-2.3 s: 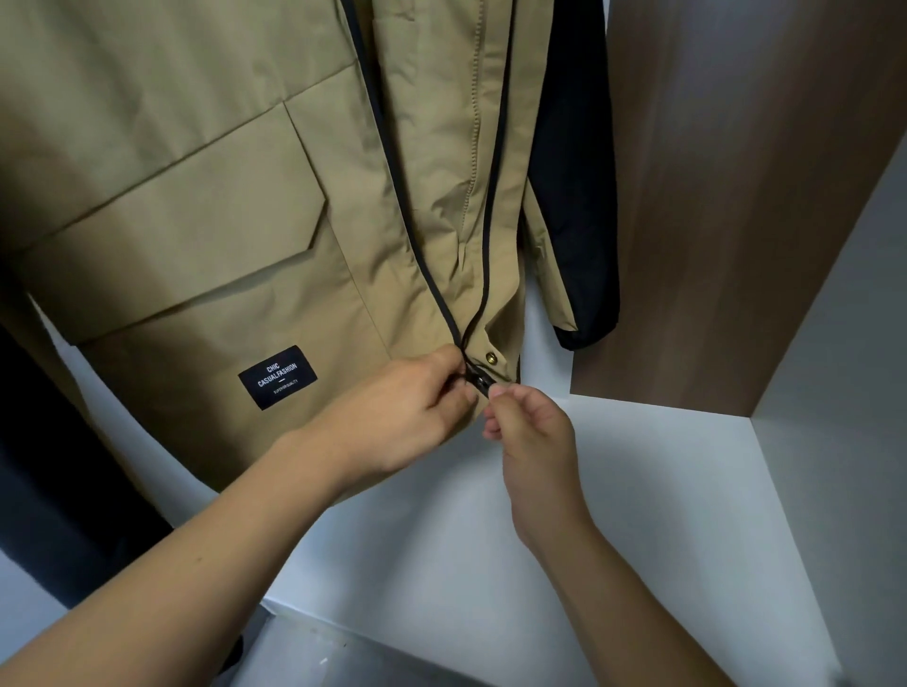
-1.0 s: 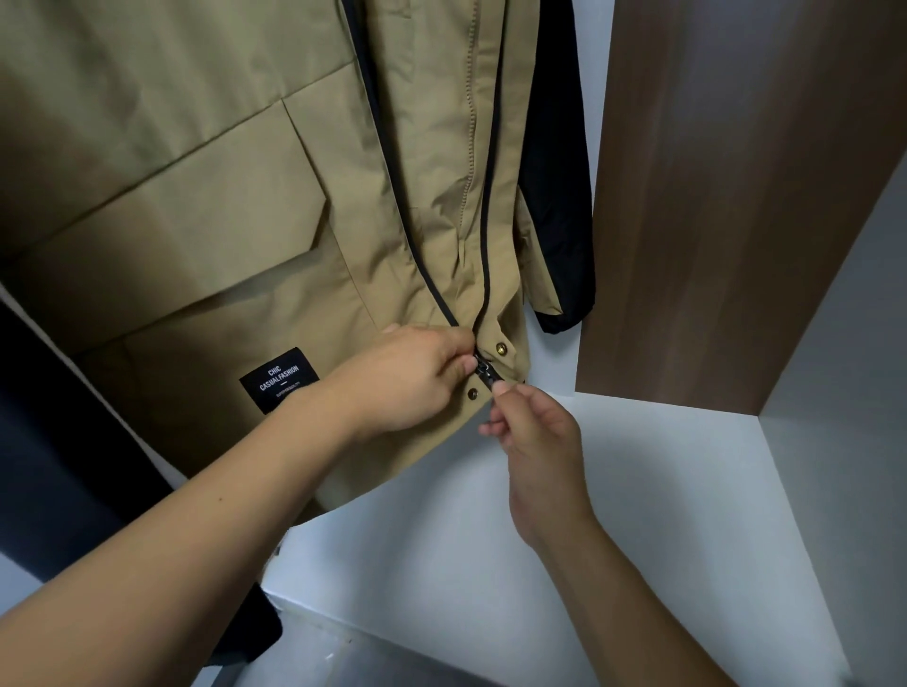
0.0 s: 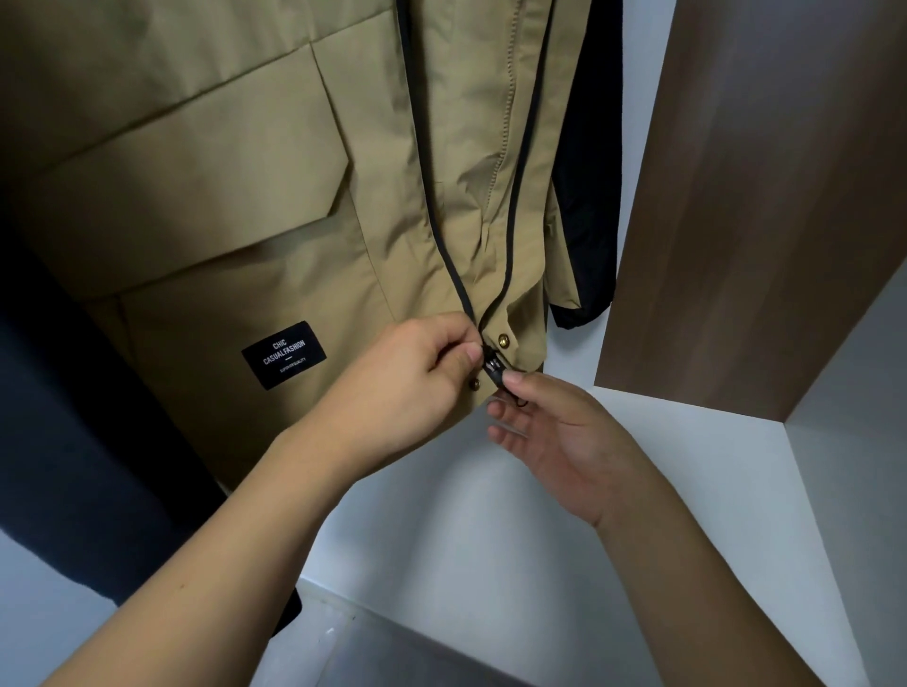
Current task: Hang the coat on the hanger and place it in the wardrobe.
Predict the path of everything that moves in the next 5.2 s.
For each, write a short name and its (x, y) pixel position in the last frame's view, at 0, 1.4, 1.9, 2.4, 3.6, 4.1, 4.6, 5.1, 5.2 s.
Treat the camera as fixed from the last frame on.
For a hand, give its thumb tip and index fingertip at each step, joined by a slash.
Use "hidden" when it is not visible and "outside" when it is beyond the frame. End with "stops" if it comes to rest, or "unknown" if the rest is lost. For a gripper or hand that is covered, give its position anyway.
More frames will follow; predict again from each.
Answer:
tan and black jacket: (319, 184) (346, 159) (357, 161) (354, 150) (336, 186) (319, 186) (300, 179) (260, 166) (256, 170)
left hand: (474, 343)/(475, 365) (523, 377)/(518, 381) (535, 365)/(535, 370) (545, 369)/(522, 367) (485, 422)/(489, 424) (500, 434)/(503, 445) (402, 345)/(417, 364) (355, 334)/(374, 340) (354, 331)/(369, 339)
right hand: (501, 380)/(494, 380) (539, 361)/(516, 377) (561, 375)/(538, 373) (533, 394)/(524, 409) (489, 368)/(484, 365) (515, 324)/(480, 331) (508, 381)/(496, 387) (420, 331)/(427, 341) (411, 318)/(422, 331)

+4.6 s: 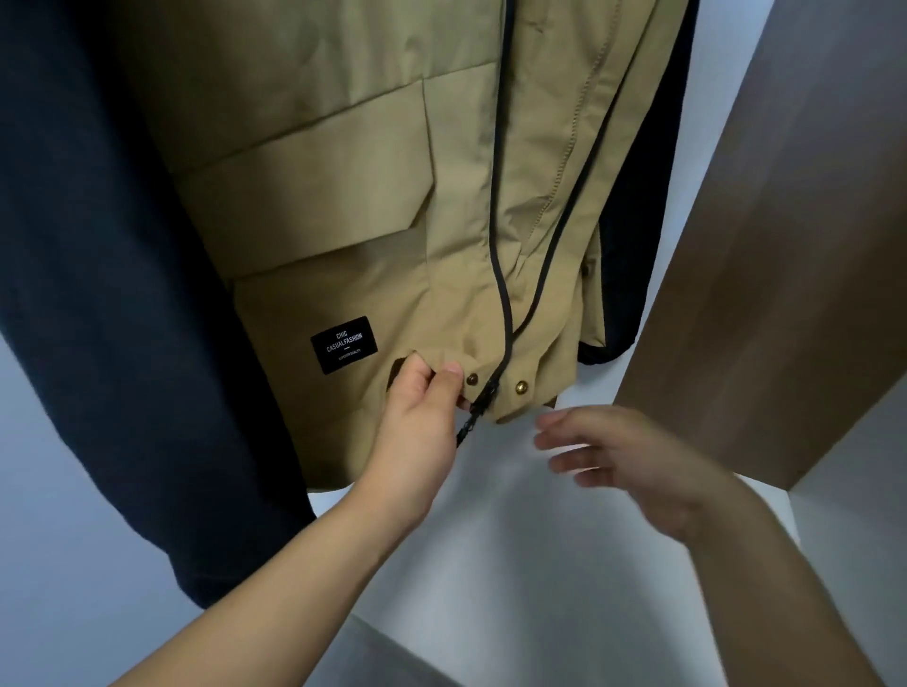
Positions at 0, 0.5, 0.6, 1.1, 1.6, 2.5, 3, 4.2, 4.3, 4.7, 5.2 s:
tan and black jacket: (390, 198) (354, 181) (352, 185) (341, 174) (382, 164) (384, 166) (376, 169) (400, 165) (401, 168) (405, 172) (421, 160)
left hand: (454, 364)/(466, 384) (411, 347)/(428, 356) (413, 345)/(426, 354) (419, 340)/(424, 358) (466, 382)/(443, 400) (477, 370)/(454, 416) (455, 359)/(462, 379) (513, 365)/(507, 397) (520, 370)/(513, 408) (556, 435)/(511, 450) (550, 352)/(537, 361)
right hand: (547, 414)/(532, 417) (475, 354)/(476, 364) (471, 341)/(475, 354) (472, 362)/(469, 371) (482, 363)/(479, 359) (483, 327)/(481, 316) (500, 336)/(488, 328) (574, 377)/(518, 449) (580, 369)/(517, 412) (560, 394)/(562, 393) (578, 394)/(581, 391)

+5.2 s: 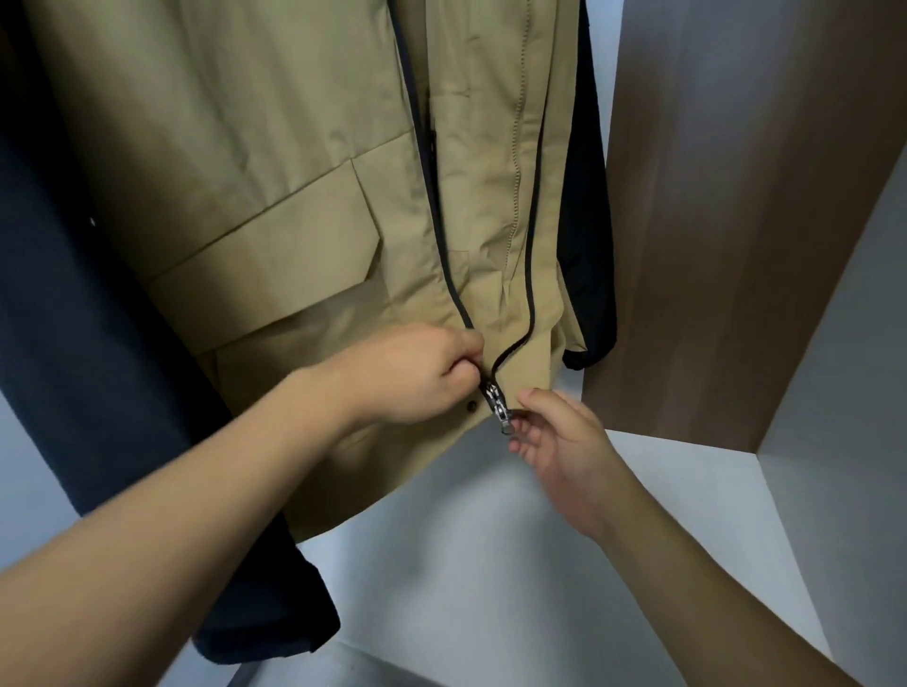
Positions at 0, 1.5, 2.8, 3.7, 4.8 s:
tan and black jacket: (333, 227) (327, 206) (324, 134) (375, 159) (366, 133)
left hand: (471, 364)/(464, 374) (425, 276)/(436, 260) (413, 49)/(426, 51) outside outside
right hand: (510, 396)/(510, 392) (546, 415)/(533, 424) (448, 248)/(459, 258) outside outside

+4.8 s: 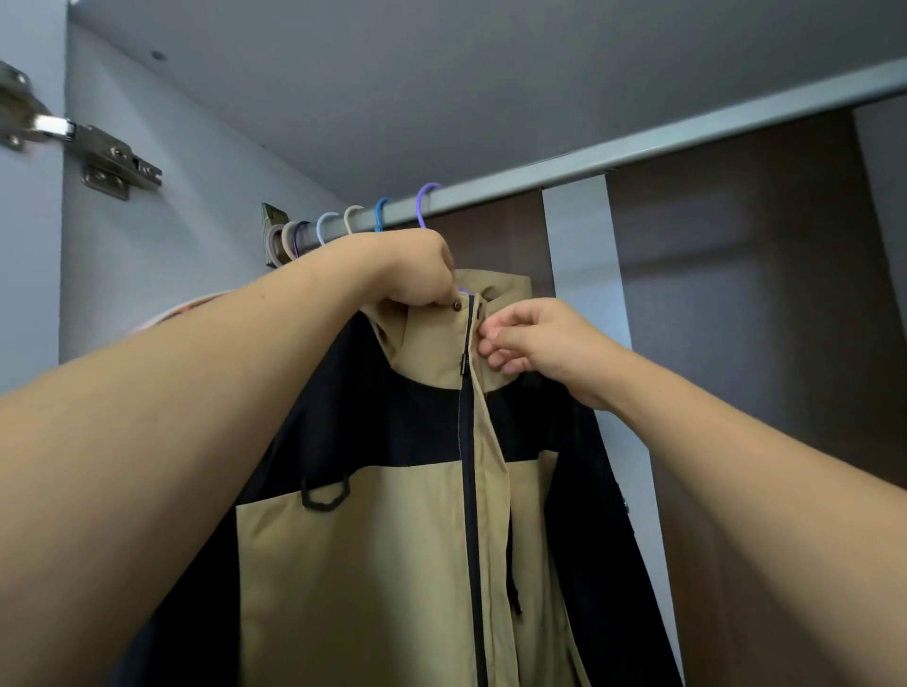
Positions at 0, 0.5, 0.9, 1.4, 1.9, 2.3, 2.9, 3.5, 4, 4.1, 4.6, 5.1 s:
tan and black jacket: (425, 531) (442, 535) (440, 529) (437, 537) (409, 556) (409, 556) (414, 651) outside outside outside outside (431, 515)
left hand: (455, 295)/(451, 297) (474, 310)/(453, 313) (453, 302)/(455, 298) (456, 306)/(474, 296) (498, 502)/(507, 451) outside outside outside outside outside outside outside
right hand: (492, 338)/(483, 338) (510, 363)/(474, 345) (510, 368)/(480, 352) (515, 375)/(495, 327) (540, 559)/(536, 506) outside outside outside outside outside outside outside

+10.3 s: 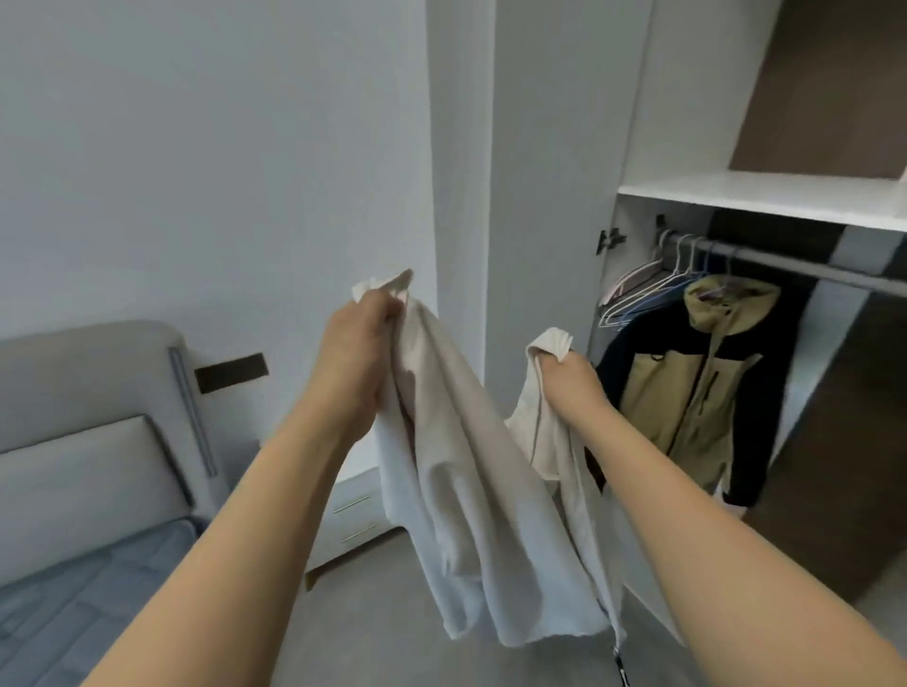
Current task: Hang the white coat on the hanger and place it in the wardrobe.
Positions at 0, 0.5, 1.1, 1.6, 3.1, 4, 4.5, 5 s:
white jacket with red stripes: (489, 496) (660, 430) (731, 380) (740, 360) (750, 393) (850, 451) (763, 419) (726, 379)
blue hanger: (666, 290) (666, 290) (666, 290) (698, 275) (745, 271) (835, 253) (826, 295) (783, 266)
left hand: (400, 300)/(422, 287) (647, 335)/(645, 343) (673, 333)/(669, 342) (683, 289)/(677, 294) (741, 256)/(733, 273) (726, 407)/(725, 415) (705, 270)/(685, 256) (781, 216)/(762, 208)
right hand: (538, 343)/(534, 361) (742, 283)/(741, 290) (810, 245)/(797, 251) (788, 272)/(778, 280) (796, 269)/(812, 244) outside (900, 286)/outside (810, 266)/(814, 273)

